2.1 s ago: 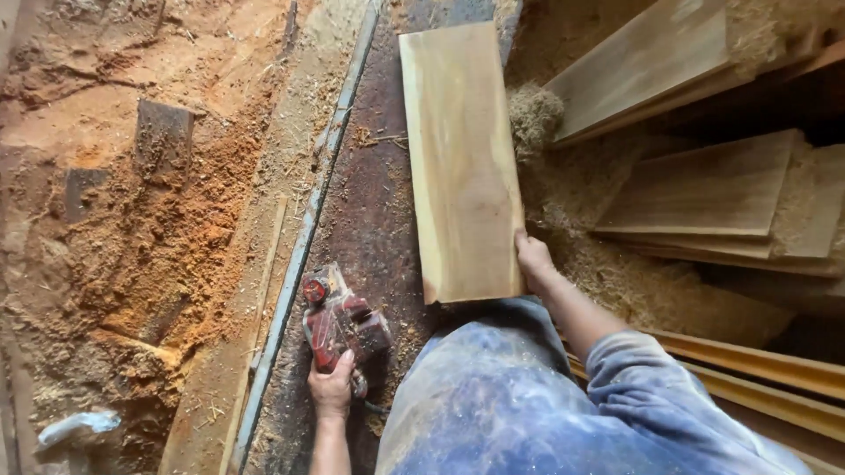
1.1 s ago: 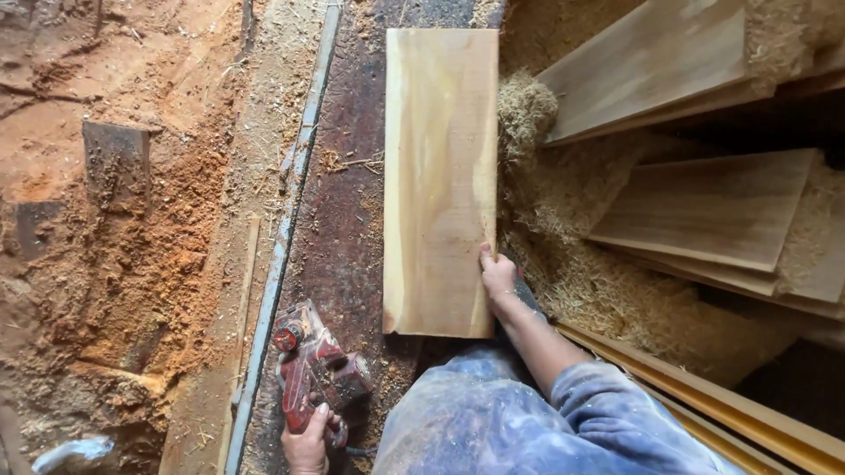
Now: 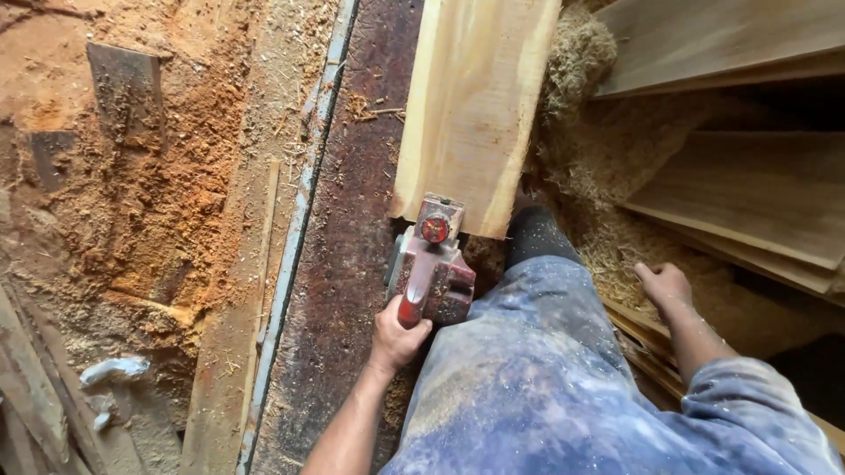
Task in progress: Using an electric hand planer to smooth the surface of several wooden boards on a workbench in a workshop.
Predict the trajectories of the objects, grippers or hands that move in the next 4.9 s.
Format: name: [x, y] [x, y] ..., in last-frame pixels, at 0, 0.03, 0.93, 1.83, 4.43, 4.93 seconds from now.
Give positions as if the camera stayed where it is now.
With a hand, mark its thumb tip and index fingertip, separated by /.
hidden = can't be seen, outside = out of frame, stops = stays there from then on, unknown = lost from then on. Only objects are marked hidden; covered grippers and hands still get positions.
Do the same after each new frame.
red electric hand planer: [429, 264] [430, 264] [479, 57] [475, 58] [459, 239] [467, 207]
left hand: [429, 321]/[419, 312] [429, 320]/[419, 311] [475, 107]/[463, 99] [448, 69]/[459, 111] [438, 276]/[445, 295] [443, 240]/[450, 262]
right hand: [631, 268]/[641, 277] [633, 272]/[644, 281] [618, 243]/[627, 250] [769, 205]/[819, 196] unknown

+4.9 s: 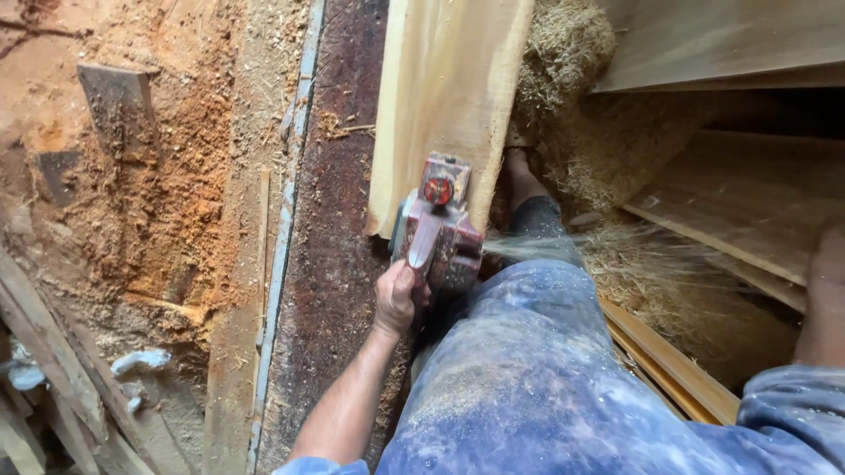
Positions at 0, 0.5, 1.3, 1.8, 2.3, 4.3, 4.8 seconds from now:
red electric hand planer: [434, 231] [477, 38] [409, 214] [395, 264] [411, 131] [495, 141] [460, 293]
left hand: [408, 267]/[419, 285] [454, 74]/[451, 33] [382, 239]/[402, 264] [372, 302]/[390, 314] [379, 159]/[396, 187] [472, 153]/[479, 182] [433, 328]/[447, 342]

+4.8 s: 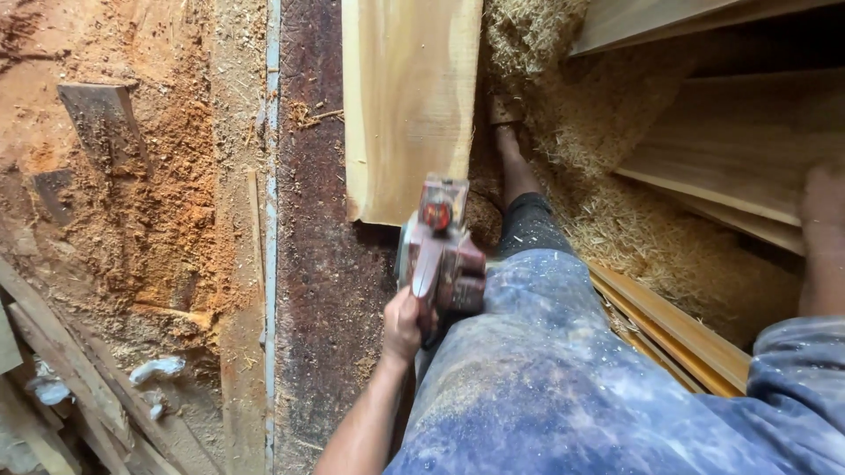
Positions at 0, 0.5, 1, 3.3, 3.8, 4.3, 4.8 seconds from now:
red electric hand planer: [437, 259] [436, 200] outside outside [415, 18] [382, 274] [381, 156]
left hand: [411, 294]/[429, 309] [407, 237]/[427, 256] outside outside [386, 19]/[418, 87] [358, 317]/[381, 324] [353, 188]/[374, 212]

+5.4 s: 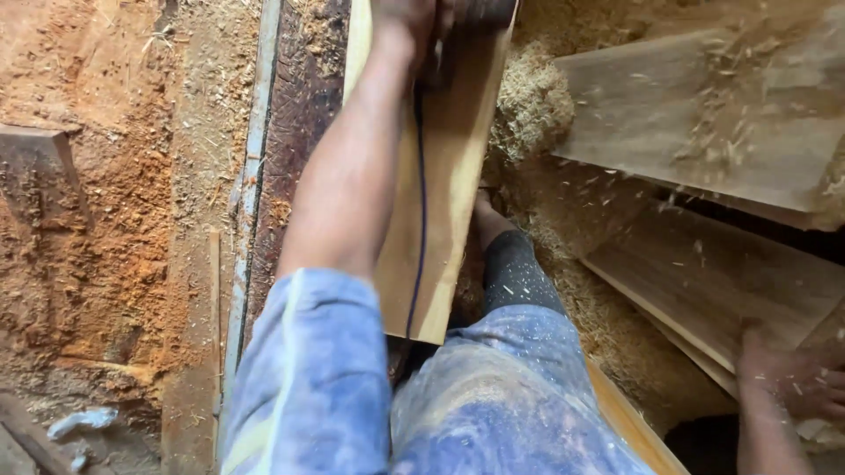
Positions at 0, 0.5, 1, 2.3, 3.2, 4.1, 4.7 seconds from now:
red electric hand planer: [456, 18] [367, 240] [346, 353] [412, 56] [379, 324] [463, 10] [397, 360]
left hand: outside/[425, 41] [347, 274]/[358, 280] [324, 401]/[345, 400] [365, 62]/[405, 107] [353, 364]/[373, 370] outside/[444, 24] [371, 406]/[390, 409]
right hand: [755, 323]/outside [757, 308]/[769, 327] [744, 312]/[780, 326] [751, 312]/[792, 332] [762, 297]/[774, 311] [749, 321]/[816, 344] [752, 279]/[751, 286]

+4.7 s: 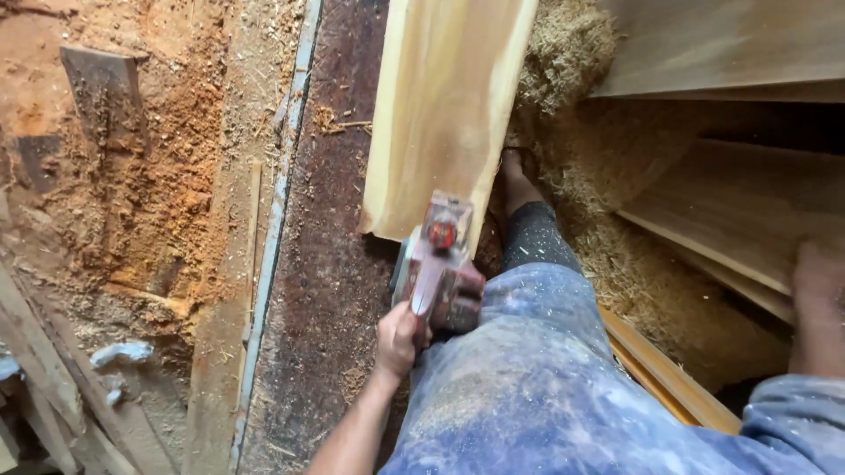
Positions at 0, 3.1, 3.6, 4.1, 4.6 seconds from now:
red electric hand planer: [437, 273] [522, 42] outside [375, 242] [349, 280]
left hand: [411, 310]/[427, 325] [492, 77]/[492, 53] outside [349, 269]/[368, 290] [326, 318]/[346, 326]

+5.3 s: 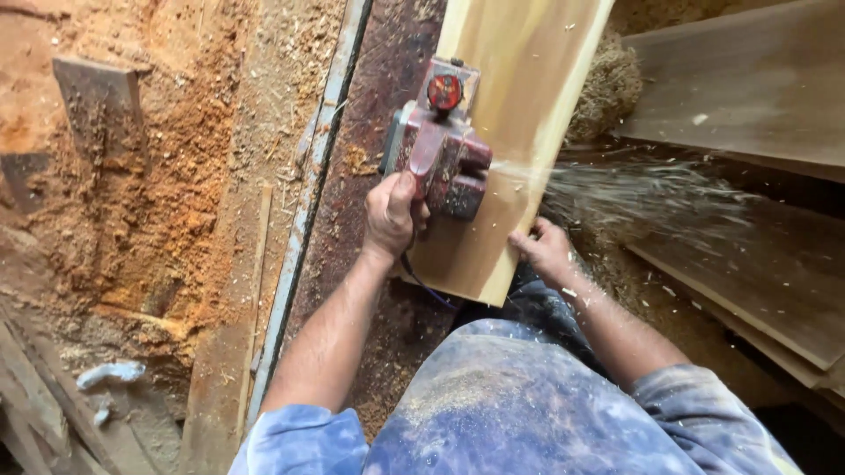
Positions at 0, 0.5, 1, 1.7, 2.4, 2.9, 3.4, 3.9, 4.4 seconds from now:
red electric hand planer: [434, 150] outside [440, 258] [438, 262] outside [477, 214] [447, 320] [511, 172] outside
left hand: [408, 172]/[419, 200] outside [414, 288]/[424, 312] [413, 293]/[425, 310] outside [444, 238]/[454, 266] [427, 363]/[435, 373] [483, 196]/[485, 225] outside
right hand: [509, 233]/[517, 228] [511, 240]/[520, 233] [520, 229]/[527, 219] [518, 230]/[525, 219] [516, 238]/[524, 226] [513, 249]/[517, 242] [515, 251]/[518, 243] [516, 257]/[519, 247] [516, 260]/[517, 253]

